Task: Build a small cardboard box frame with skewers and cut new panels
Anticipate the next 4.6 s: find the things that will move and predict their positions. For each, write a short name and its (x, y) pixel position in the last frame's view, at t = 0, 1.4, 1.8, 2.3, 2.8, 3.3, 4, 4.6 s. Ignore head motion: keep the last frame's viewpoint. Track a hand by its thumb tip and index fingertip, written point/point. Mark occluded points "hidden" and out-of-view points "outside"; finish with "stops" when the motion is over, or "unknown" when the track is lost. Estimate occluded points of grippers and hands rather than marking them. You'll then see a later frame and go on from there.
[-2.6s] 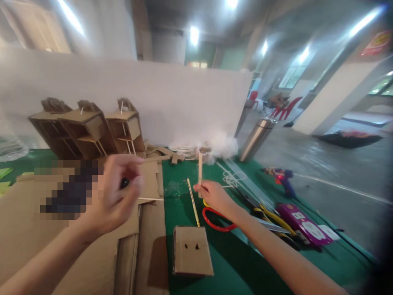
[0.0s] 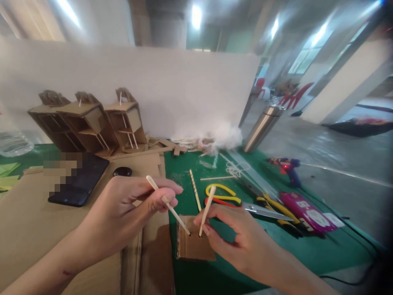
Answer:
small cardboard box with two holes: (195, 240) (197, 251) (199, 254) (198, 253) (201, 252) stops
wooden stick: (168, 206) (185, 219) (187, 226) (188, 229) (189, 224) (199, 225) (200, 222) (202, 226)
wooden stick: (207, 210) (207, 224) (211, 222) (213, 220) (211, 221) (210, 212) (208, 215) (210, 216)
left hand: (171, 191)/(177, 204) (201, 226)/(203, 219) (205, 232)/(210, 231) (206, 235)/(213, 241) (204, 227)/(208, 232) (213, 242)/(208, 235) (208, 225)/(205, 228) (208, 230)/(207, 233)
right hand: (205, 226)/(200, 232) (205, 234)/(203, 240) (209, 231)/(207, 236) (210, 232)/(206, 236) (210, 232)/(209, 237) (213, 232)/(213, 238) (211, 231)/(211, 239) (212, 231)/(216, 241)

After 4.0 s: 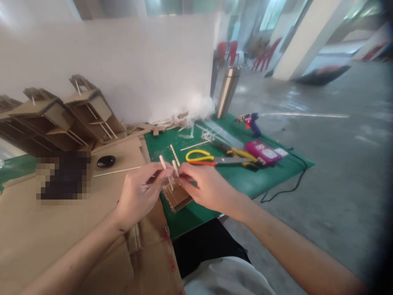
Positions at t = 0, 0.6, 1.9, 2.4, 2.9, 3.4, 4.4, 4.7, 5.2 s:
small cardboard box with two holes: (178, 197) (179, 197) (180, 195) (179, 187) (174, 185) (175, 184) (172, 188) (173, 188) (175, 187)
left hand: (171, 173)/(173, 177) (173, 176)/(174, 179) (164, 180)/(178, 160) (157, 177)/(176, 158) (153, 175)/(171, 156) (160, 178)/(175, 155) (159, 169)/(161, 168) (160, 170)/(162, 169) (159, 171)/(166, 168)
right hand: (180, 179)/(180, 184) (180, 179)/(183, 185) (186, 213)/(175, 167) (176, 199)/(174, 160) (167, 191)/(167, 162) (165, 194)/(166, 169) (169, 161)/(172, 167) (172, 162)/(173, 170) (176, 163)/(175, 172)

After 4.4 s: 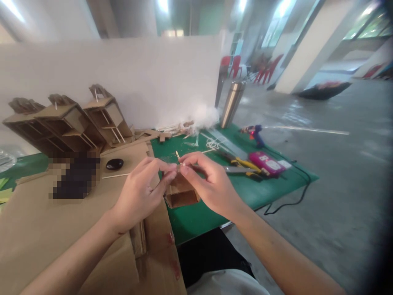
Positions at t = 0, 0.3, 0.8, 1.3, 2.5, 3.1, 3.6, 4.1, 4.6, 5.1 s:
small cardboard box with two holes: (182, 192) (183, 192) (185, 191) (185, 191) (186, 192) (187, 195) (188, 198) (187, 198) (187, 193) (188, 191)
wooden stick: hidden hidden (188, 170) (187, 170) (188, 171) (189, 175) (190, 178) (189, 178) (190, 173) (190, 171)
left hand: (172, 173)/(174, 172) (172, 174)/(174, 173) (172, 175)/(178, 173) (170, 181)/(180, 172) (171, 187)/(179, 170) (175, 193)/(184, 163) (178, 200)/(179, 157) (183, 207)/(178, 156) (184, 199)/(184, 157) (183, 195)/(187, 162)
right hand: (182, 166)/(184, 171) (184, 168)/(184, 175) (188, 168)/(186, 177) (187, 168)/(184, 175) (189, 166)/(185, 175) (190, 165)/(186, 175) (191, 164)/(187, 175) stops

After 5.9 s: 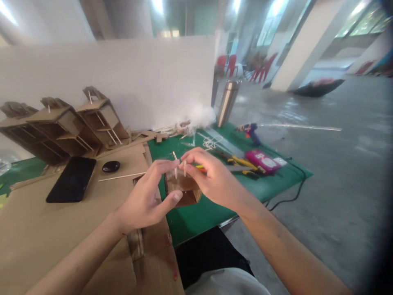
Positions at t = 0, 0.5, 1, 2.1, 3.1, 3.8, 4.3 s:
small cardboard box with two holes: (183, 190) (184, 191) (181, 199) (178, 206) (183, 200) stops
wooden stick: (176, 173) (179, 176) (179, 185) (176, 184) stops
wooden stick: (185, 170) (186, 170) (183, 179) (180, 176) (184, 177) (188, 172) (185, 176)
left hand: (178, 192)/(180, 165) (172, 188)/(183, 169) (171, 188)/(184, 170) (169, 183)/(179, 166) (169, 183)/(178, 167) (171, 188)/(178, 167) (170, 188)/(178, 166)
right hand: (185, 165)/(187, 172) (186, 165)/(189, 173) (184, 166)/(183, 173) (184, 165)/(183, 174) (186, 165)/(183, 174) (194, 159)/(192, 164) (189, 164)/(187, 170)

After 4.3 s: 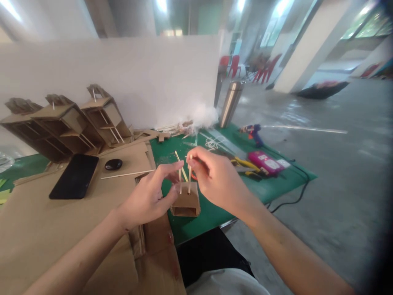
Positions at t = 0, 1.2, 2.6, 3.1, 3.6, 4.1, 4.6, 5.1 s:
small cardboard box with two holes: (185, 201) (188, 198) (187, 189) (186, 189) (187, 190) (188, 191) (187, 196) (188, 197)
wooden stick: (181, 181) (182, 181) (178, 171) (178, 173) (179, 173) (179, 173) (179, 178) (180, 179)
left hand: (173, 187)/(182, 165) (181, 213)/(181, 161) (180, 186)/(184, 166) (180, 191)/(183, 167) (173, 187)/(183, 167) (173, 185)/(183, 168) (172, 182)/(182, 167) (172, 181)/(185, 167)
right hand: (194, 163)/(192, 169) (188, 171)/(189, 180) (185, 165)/(180, 164) (187, 163)/(186, 170) (185, 163)/(186, 171) (187, 165)/(188, 174) (187, 166)/(188, 174) (186, 168)/(188, 177)

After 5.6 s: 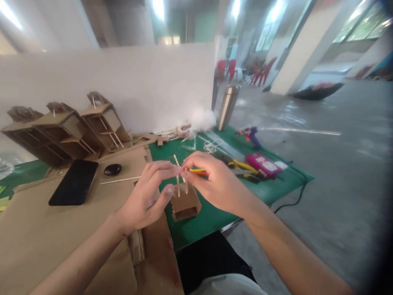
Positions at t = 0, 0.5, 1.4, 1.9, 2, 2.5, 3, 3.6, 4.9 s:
small cardboard box with two holes: (185, 203) (186, 204) (183, 202) (187, 197) (185, 198) (202, 187) (195, 206) (189, 206) (190, 209)
wooden stick: (178, 185) (178, 186) (172, 181) (153, 167) (150, 166) (129, 219) (132, 213) (135, 205) (135, 205)
wooden stick: (187, 184) (188, 181) (219, 187) stops
scissors with red and yellow handles: (217, 173) (217, 173) (217, 173) (217, 173) (217, 173) (217, 173) (217, 173) (216, 171) (197, 163)
left hand: (170, 187)/(183, 172) (170, 184)/(181, 172) (168, 181)/(169, 163) (138, 151)/(120, 136) (133, 150)/(119, 134) (154, 168)/(160, 164) (195, 237)/(190, 173) (194, 225)/(181, 189) (193, 234)/(186, 191)
right hand: (183, 171)/(184, 180) (185, 165)/(184, 173) (187, 194)/(181, 172) (193, 207)/(186, 174) (192, 209)/(185, 177) (209, 166)/(195, 174) (197, 179)/(185, 194) (206, 175)/(203, 169) (245, 105)/(191, 120)

